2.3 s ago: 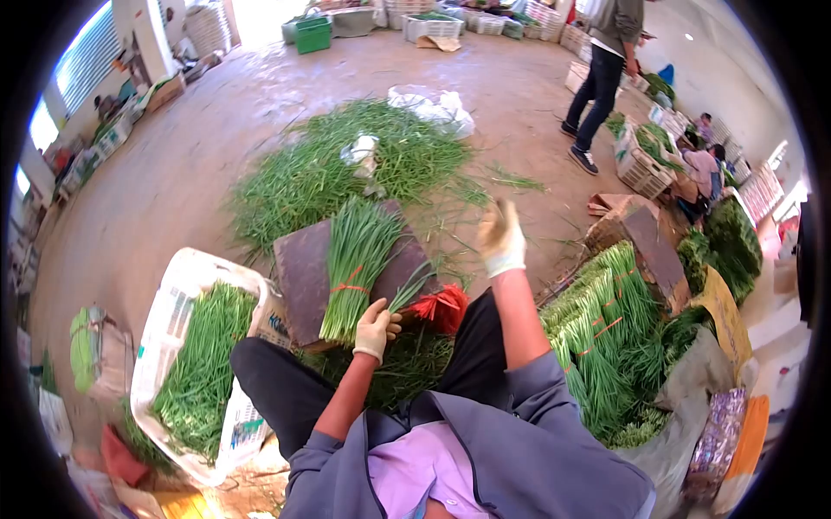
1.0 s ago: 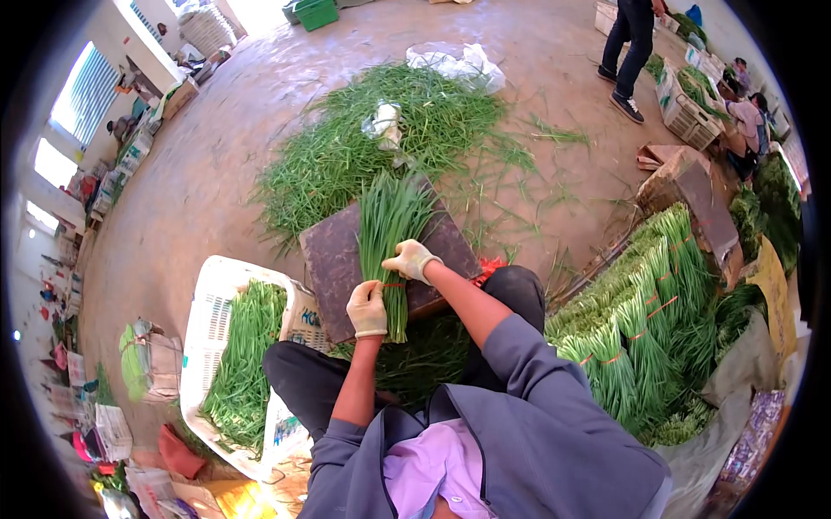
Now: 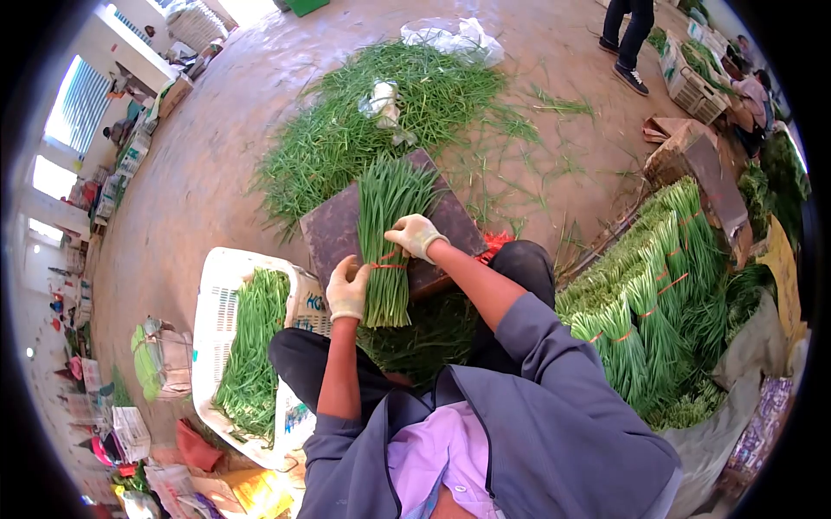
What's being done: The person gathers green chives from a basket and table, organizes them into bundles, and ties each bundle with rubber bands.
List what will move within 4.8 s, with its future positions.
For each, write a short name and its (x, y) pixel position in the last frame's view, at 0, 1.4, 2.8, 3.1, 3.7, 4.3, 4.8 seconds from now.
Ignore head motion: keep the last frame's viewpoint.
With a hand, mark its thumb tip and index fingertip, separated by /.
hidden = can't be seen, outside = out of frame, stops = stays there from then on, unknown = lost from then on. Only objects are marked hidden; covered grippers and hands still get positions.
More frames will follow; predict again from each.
chive bundle tied with a red band: (388, 237) (389, 238) (387, 242) (391, 238) (411, 242) (345, 171) (358, 276)
left hand: (366, 266)/(356, 261) (394, 287)/(358, 280) (405, 305)/(357, 277) (407, 307)/(359, 280) (348, 273)/(349, 269) (397, 294)/(367, 239) (395, 308)/(379, 281)
right hand: (388, 234)/(393, 241) (410, 428)/(416, 424) (397, 324)/(403, 325) (403, 294)/(419, 282) (413, 275)/(407, 270) (380, 280)/(381, 230) (389, 273)/(378, 247)

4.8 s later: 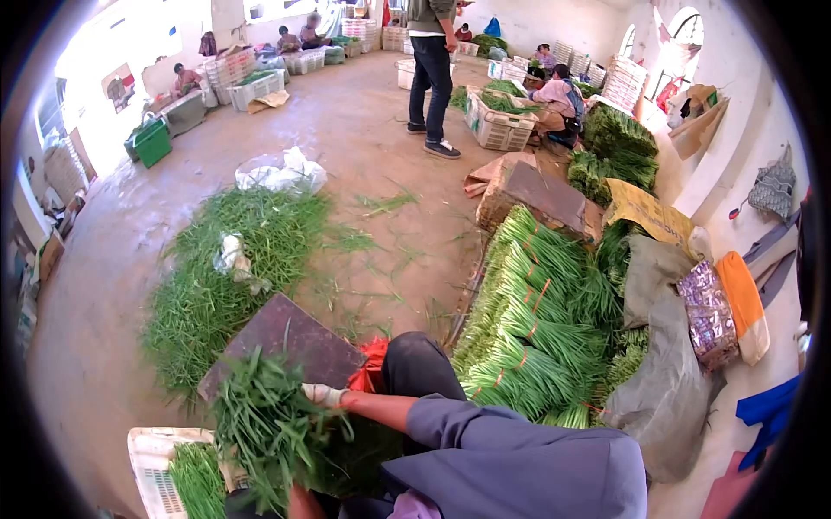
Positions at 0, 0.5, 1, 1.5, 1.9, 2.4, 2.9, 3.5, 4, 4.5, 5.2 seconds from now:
chive bundle tied with a red band: (270, 422) (285, 374) (280, 377) (280, 375) (271, 378) (280, 371) (288, 366) (293, 366) (352, 264) (591, 282) (569, 274)
left hand: (315, 437)/(290, 420) (299, 432)/(270, 420) (294, 428)/(244, 411) (304, 426)/(260, 415) (295, 425)/(266, 419) (291, 408)/(271, 400) (281, 415)/(281, 418) (291, 421)/(248, 402) (342, 374)/(307, 312) (334, 408)/(295, 343) (239, 477)/(204, 466)
right hand: (295, 409)/(275, 390) (297, 431)/(301, 426) (307, 405)/(313, 395) (307, 417)/(312, 417) (297, 417)/(302, 417) (279, 410)/(280, 408) (271, 401)/(277, 410) (273, 419)/(275, 421) (367, 378)/(356, 330) (578, 279)/(562, 269) (433, 359)/(423, 353)

